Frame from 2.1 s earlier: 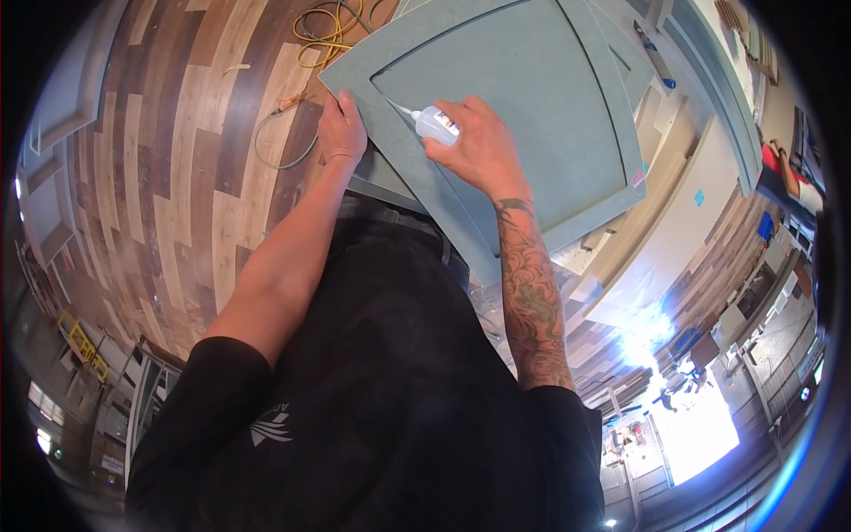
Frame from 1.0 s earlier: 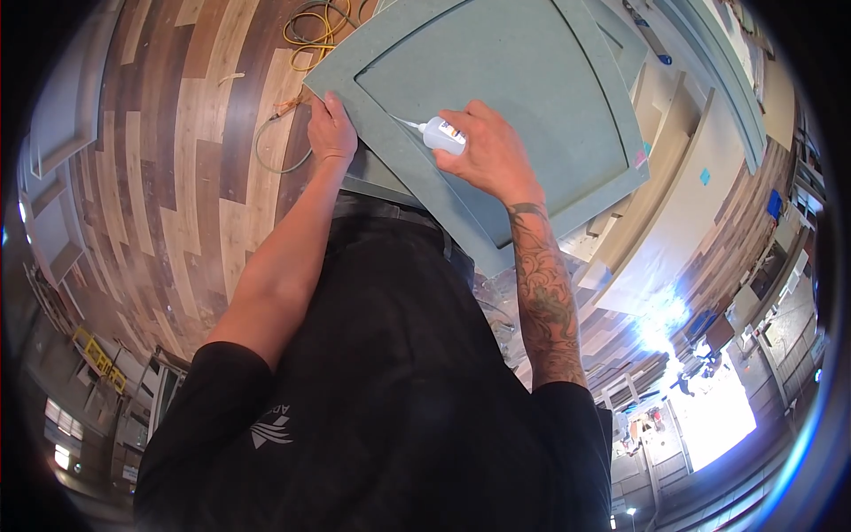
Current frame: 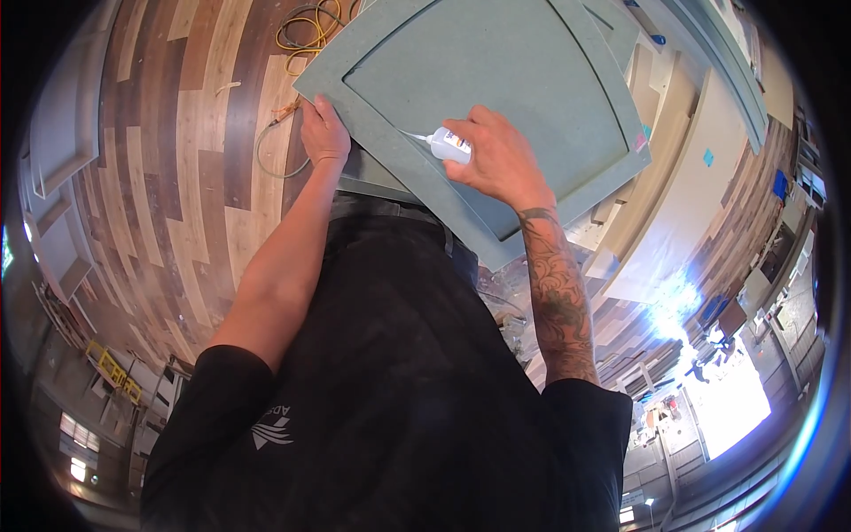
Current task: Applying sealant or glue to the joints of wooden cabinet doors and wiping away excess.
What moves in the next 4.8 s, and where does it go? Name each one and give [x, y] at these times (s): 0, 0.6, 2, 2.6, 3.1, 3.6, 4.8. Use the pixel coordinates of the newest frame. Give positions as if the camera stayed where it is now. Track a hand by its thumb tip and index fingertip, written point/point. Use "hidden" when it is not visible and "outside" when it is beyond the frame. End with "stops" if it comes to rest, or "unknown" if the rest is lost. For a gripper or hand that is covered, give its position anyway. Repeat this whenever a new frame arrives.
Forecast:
small white glue bottle: [449, 146] [460, 159] [483, 190] [492, 201] [497, 208] [505, 216] [519, 234]
right hand: [455, 160]/[451, 129] [466, 174]/[462, 141] [491, 205]/[487, 172] [498, 216]/[495, 183] [503, 223]/[501, 190] [510, 229]/[508, 198] [525, 248]/[522, 218]

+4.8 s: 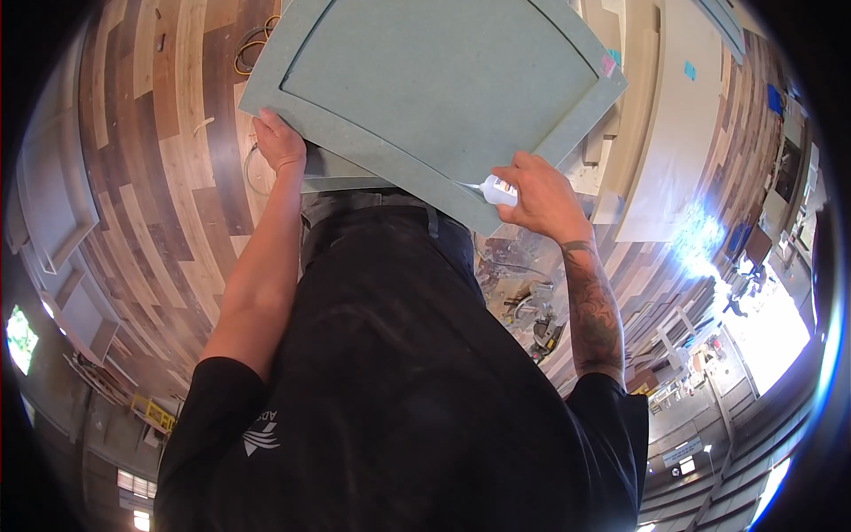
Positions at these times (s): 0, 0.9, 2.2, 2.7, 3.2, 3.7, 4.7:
small white glue bottle: [500, 192] [512, 202] [511, 197] [515, 205] [516, 205] [517, 205] [583, 137]
right hand: [510, 205]/[500, 174] [521, 217]/[513, 186] [519, 212]/[511, 181] [523, 220]/[515, 191] [524, 221]/[516, 191] [527, 219]/[516, 188] [577, 149]/[586, 122]

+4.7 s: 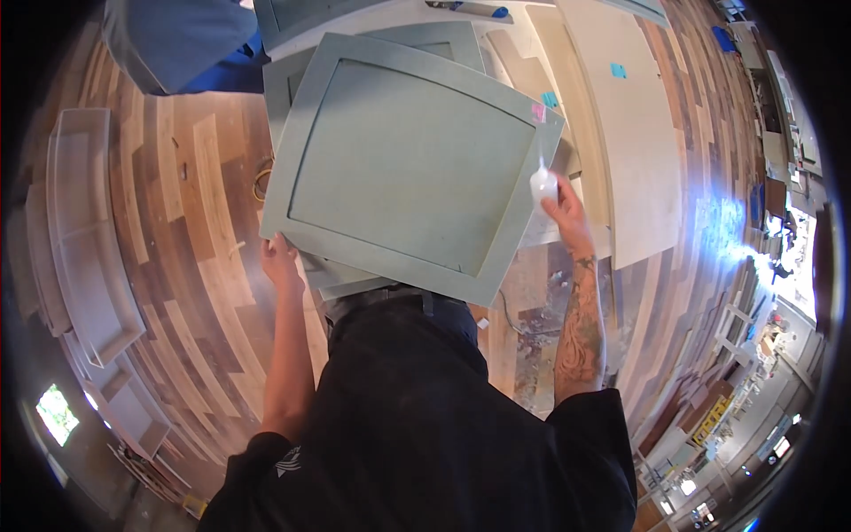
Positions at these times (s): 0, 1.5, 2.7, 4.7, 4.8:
small white glue bottle: [544, 186] [511, 273] [356, 264] [363, 262] [364, 262]
gray-green cabinet door: [410, 162] [402, 161] [388, 160] stops
left hand: [275, 233]/[274, 230] [264, 126]/[260, 118] [282, 266]/[288, 260] stops
right hand: [541, 199]/[543, 171] [506, 272]/[518, 255] [351, 274]/[355, 252] [368, 270]/[350, 250] [369, 270]/[351, 250]

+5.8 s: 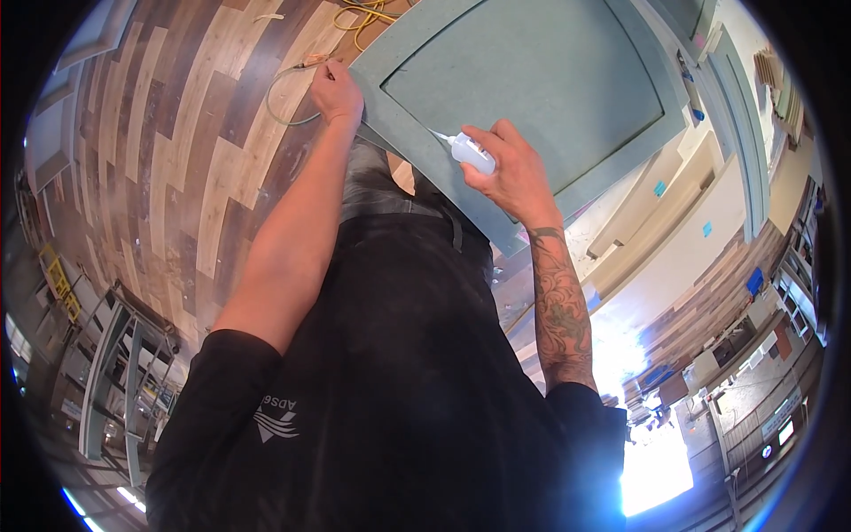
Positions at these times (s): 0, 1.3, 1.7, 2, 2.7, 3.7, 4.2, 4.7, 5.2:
small white glue bottle: [472, 154] [494, 176] [501, 183] [504, 188] [517, 203] [532, 219] [536, 224] [541, 227] [544, 230]
right hand: [472, 166]/[470, 131] [495, 189]/[492, 157] [501, 196]/[499, 166] [504, 200]/[502, 170] [517, 215]/[517, 186] [532, 232]/[530, 202] [536, 236]/[536, 207] [543, 240]/[539, 214] [549, 244]/[544, 213]

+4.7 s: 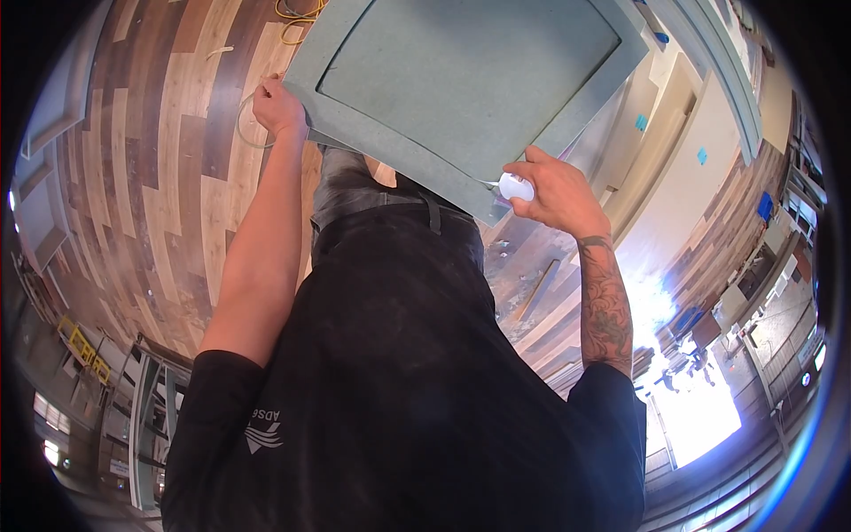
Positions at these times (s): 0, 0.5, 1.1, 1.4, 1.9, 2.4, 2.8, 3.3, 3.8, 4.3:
small white glue bottle: [517, 188] [522, 190] [526, 191] [527, 192] [523, 188] [507, 175] [498, 172] [578, 191] [571, 204] [559, 198]
gray-green cabinet door: [465, 59] [464, 61] [464, 60] [465, 60] [466, 60] [466, 61] [463, 62] [457, 51] [446, 31] [458, 39]
left hand: [267, 77]/[279, 75] [267, 77]/[278, 75] [267, 76]/[280, 77] [267, 77]/[279, 76] [268, 78]/[280, 77] [267, 76]/[279, 75] [268, 78]/[278, 77] [257, 85]/[265, 79] [251, 75]/[261, 82] [287, 44]/[293, 51]
right hand: [522, 201]/[513, 174] [530, 204]/[518, 173] [537, 203]/[521, 174] [539, 206]/[522, 176] [535, 202]/[517, 173] [518, 190]/[503, 160] [512, 187]/[495, 157] [575, 200]/[582, 170] [564, 200]/[577, 195] [550, 195]/[571, 207]

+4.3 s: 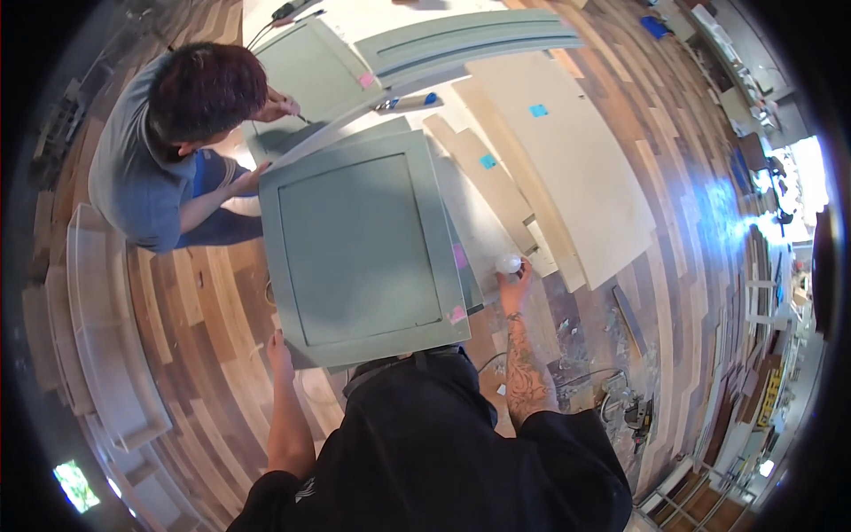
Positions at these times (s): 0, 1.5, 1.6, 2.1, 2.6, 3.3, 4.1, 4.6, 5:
gray-green cabinet door: [356, 250] [496, 194] [537, 170] [555, 149] [547, 150] stops
left hand: [277, 328]/[286, 329] [362, 209]/[364, 198] [399, 175]/[396, 165] [482, 148]/[464, 147] [498, 175]/[460, 167] [320, 337]/[296, 333] [315, 298]/[293, 297] stops
right hand: [500, 271]/[523, 259] [601, 249]/[587, 253] [623, 229]/[603, 235] [628, 185]/[618, 193] [649, 156]/[639, 156] [493, 283]/[498, 282] [431, 290]/[435, 286] [426, 292]/[434, 286] [430, 283]/[438, 281]

